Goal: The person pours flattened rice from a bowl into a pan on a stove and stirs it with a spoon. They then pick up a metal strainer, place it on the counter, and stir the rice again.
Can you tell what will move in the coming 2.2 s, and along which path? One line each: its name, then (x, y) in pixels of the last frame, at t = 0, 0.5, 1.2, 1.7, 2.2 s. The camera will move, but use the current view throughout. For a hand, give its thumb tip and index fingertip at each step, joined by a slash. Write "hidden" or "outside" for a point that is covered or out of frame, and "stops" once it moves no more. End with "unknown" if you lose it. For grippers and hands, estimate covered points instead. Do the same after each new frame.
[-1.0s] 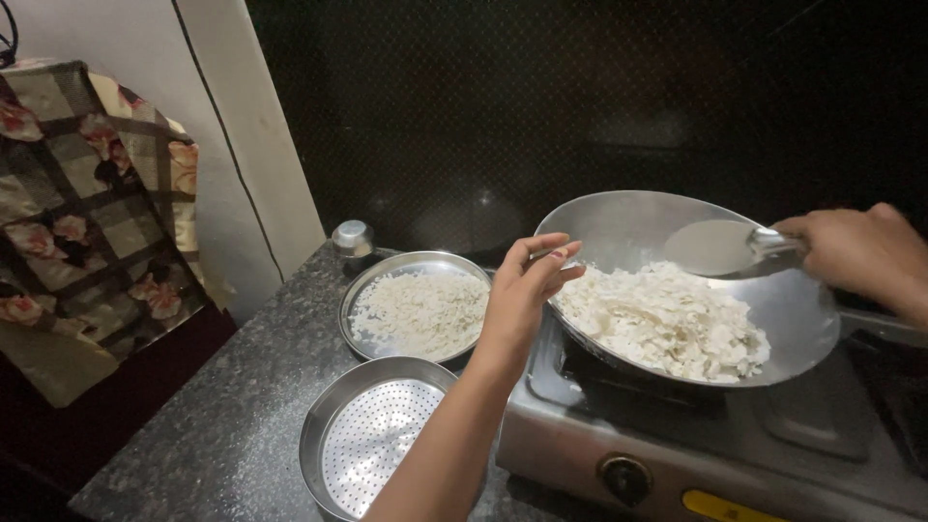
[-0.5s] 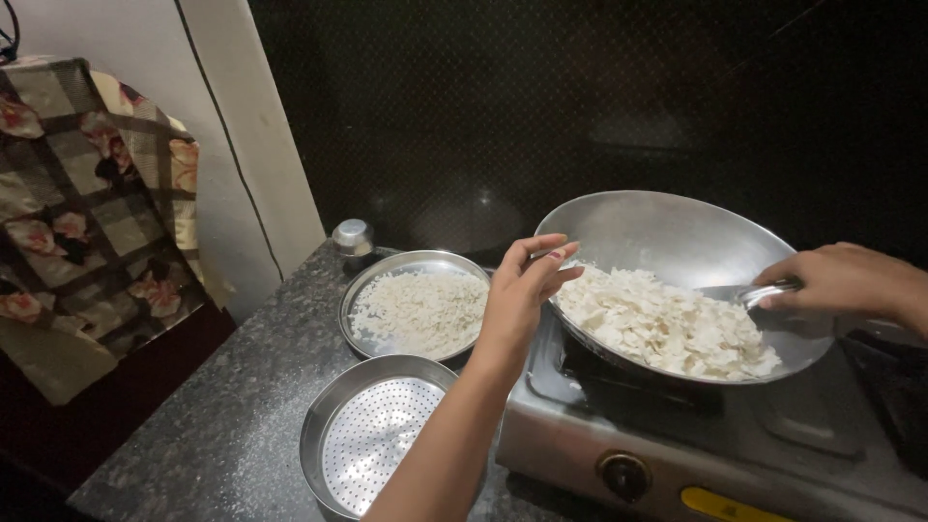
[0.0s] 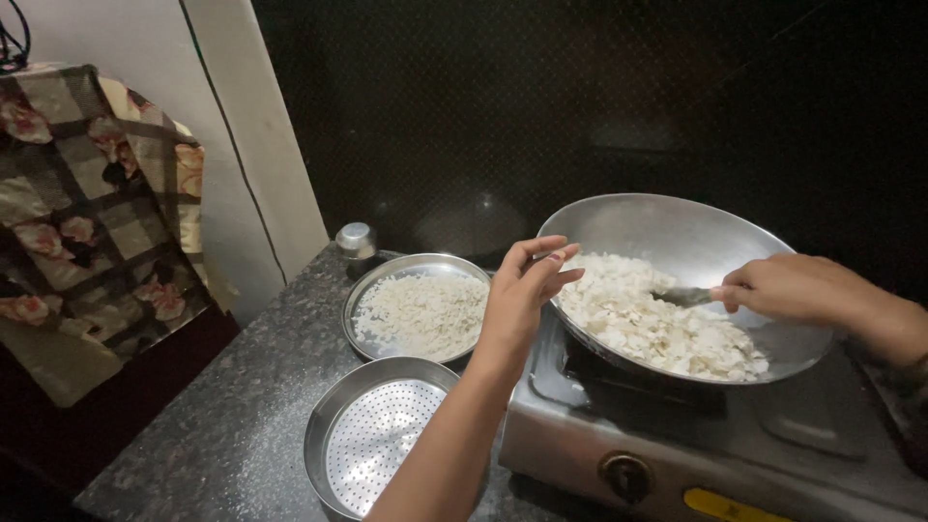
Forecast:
metal serving spoon: (684, 297) (670, 254) (639, 314) (675, 324) (693, 327)
right hand: (717, 297)/(739, 304) (733, 268)/(732, 294) (701, 319)/(689, 321) (735, 331)/(733, 328) (769, 327)/(775, 318)

